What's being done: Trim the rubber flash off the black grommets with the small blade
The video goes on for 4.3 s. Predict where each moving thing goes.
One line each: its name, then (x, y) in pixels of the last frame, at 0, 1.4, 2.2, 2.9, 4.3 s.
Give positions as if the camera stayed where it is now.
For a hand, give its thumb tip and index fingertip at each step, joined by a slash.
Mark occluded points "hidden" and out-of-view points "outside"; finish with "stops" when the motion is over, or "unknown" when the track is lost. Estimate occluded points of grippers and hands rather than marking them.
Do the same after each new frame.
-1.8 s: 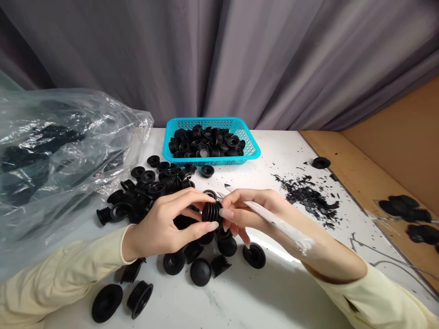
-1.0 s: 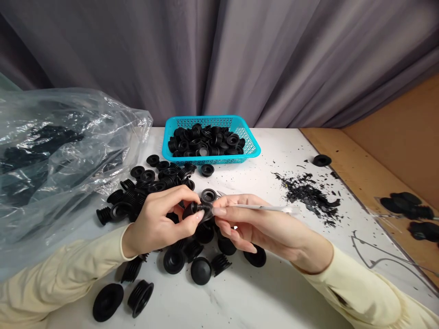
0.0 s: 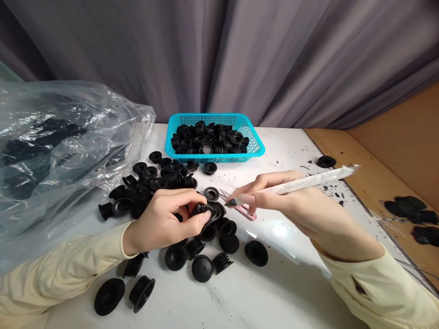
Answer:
black ribbed rubber grommet: (202, 212) (208, 222) (203, 219) (202, 224) (208, 231)
craft knife with long white handle: (292, 186) (280, 217) (321, 203) (305, 199) (281, 225)
left hand: (204, 211)/(209, 213) (209, 220)/(213, 225) (206, 214)/(208, 219) (205, 216)/(214, 227) (206, 220)/(214, 231)
right hand: (236, 199)/(252, 213) (229, 197)/(229, 208) (233, 205)/(257, 225) (233, 208)/(260, 224) (228, 199)/(226, 210)

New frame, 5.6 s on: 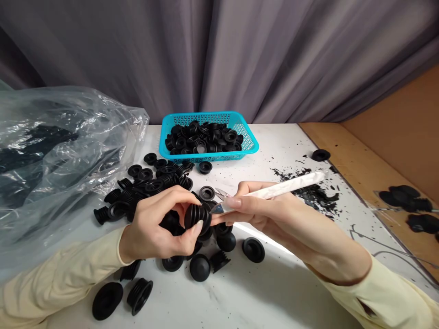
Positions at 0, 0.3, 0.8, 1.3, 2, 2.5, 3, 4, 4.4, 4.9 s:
craft knife with long white handle: (269, 192) (278, 191) (259, 191) (307, 209) (303, 207) (308, 247) (290, 252) (305, 217) stops
left hand: (196, 216)/(201, 209) (197, 222)/(204, 207) (195, 215)/(199, 218) (198, 216)/(203, 221) (199, 218)/(203, 223) (198, 216)/(205, 219) (200, 216)/(205, 221) (198, 213)/(203, 217) stops
right hand: (225, 199)/(250, 213) (225, 200)/(251, 214) (221, 200)/(242, 212) (222, 212)/(239, 231) (220, 211)/(240, 228) (220, 218)/(215, 223) (217, 211)/(209, 214) (221, 209)/(239, 229) stops

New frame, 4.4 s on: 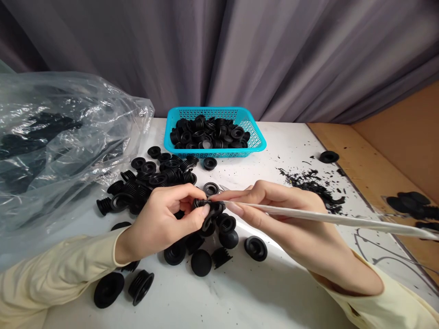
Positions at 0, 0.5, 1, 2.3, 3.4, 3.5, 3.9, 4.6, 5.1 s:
black ribbed rubber grommet: (205, 207) (204, 207) (203, 209) (200, 207) (212, 194) (212, 195) (209, 199) (209, 222) (209, 224)
craft knife with long white handle: (322, 218) (321, 218) (317, 222) (268, 269) (290, 183) (290, 183) (272, 182) (296, 211) (297, 216)
left hand: (205, 208)/(208, 210) (205, 207)/(208, 210) (204, 209)/(206, 215) (204, 207)/(205, 214) (217, 206)/(216, 185) (215, 205)/(218, 187) (211, 202)/(214, 193) (216, 227)/(197, 239) (215, 233)/(204, 241)
right hand: (230, 204)/(245, 225) (230, 205)/(247, 227) (226, 208)/(242, 228) (228, 216)/(220, 235) (236, 190)/(256, 202) (236, 189)/(257, 201) (234, 187)/(246, 197) (219, 214)/(239, 231) (220, 215)/(233, 233)

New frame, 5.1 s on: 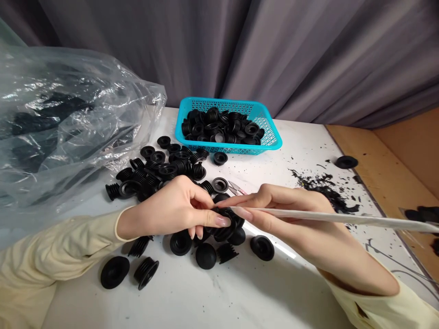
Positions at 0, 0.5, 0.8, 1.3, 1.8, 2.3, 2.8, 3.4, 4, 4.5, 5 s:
craft knife with long white handle: (329, 218) (328, 240) (317, 265) (301, 257) (337, 232) (335, 231) (304, 270) (348, 229) (348, 231) (350, 227) (350, 219)
left hand: (227, 227)/(216, 233) (227, 222)/(216, 234) (230, 221)/(218, 229) (229, 226)/(214, 236) (230, 222)/(214, 232) (230, 223)/(216, 232) (225, 217)/(212, 226) (230, 221)/(215, 231) stops
right hand: (237, 209)/(249, 228) (237, 213)/(246, 234) (234, 216)/(224, 220) (236, 205)/(229, 220) (239, 213)/(260, 237) (241, 214)/(258, 236) (236, 219)/(223, 221) (245, 205)/(256, 224) (241, 211)/(254, 234) (241, 209)/(264, 236) (243, 210)/(267, 234)

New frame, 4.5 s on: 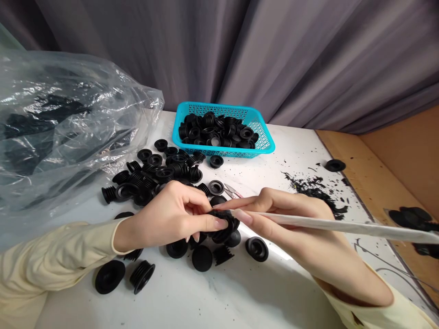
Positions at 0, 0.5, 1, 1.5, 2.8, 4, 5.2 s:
black ribbed rubber grommet: (221, 219) (221, 220) (221, 221) (220, 222) (218, 217) (216, 216) (219, 209)
craft knife with long white handle: (333, 226) (332, 219) (332, 222) (330, 230) (352, 224) (352, 226) (357, 213)
left hand: (226, 224)/(207, 233) (226, 224)/(207, 235) (226, 226)/(204, 237) (225, 226)/(204, 237) (221, 217)/(204, 231) (220, 215)/(212, 228) (219, 208)/(220, 215)
right hand: (236, 211)/(257, 236) (237, 211)/(260, 234) (237, 212)/(261, 236) (238, 216)/(253, 237) (247, 212)/(272, 237) (249, 211)/(272, 238) (255, 193)/(268, 216)

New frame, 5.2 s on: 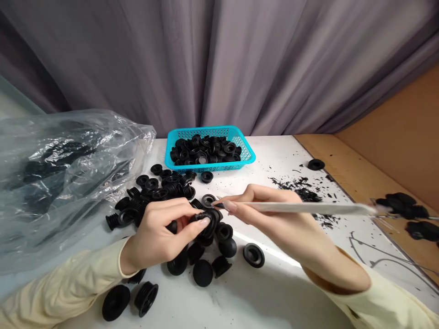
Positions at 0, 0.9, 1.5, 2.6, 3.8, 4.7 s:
black ribbed rubber grommet: (204, 220) (207, 211) (211, 215) (207, 224) (202, 214) (198, 212)
craft knife with long white handle: (296, 207) (286, 194) (289, 194) (258, 195) (265, 193) (284, 206)
left hand: (203, 219)/(206, 225) (209, 218)/(214, 200) (208, 222)/(216, 208) (202, 223)/(208, 213) (204, 214)/(204, 214) (203, 212)/(204, 216)

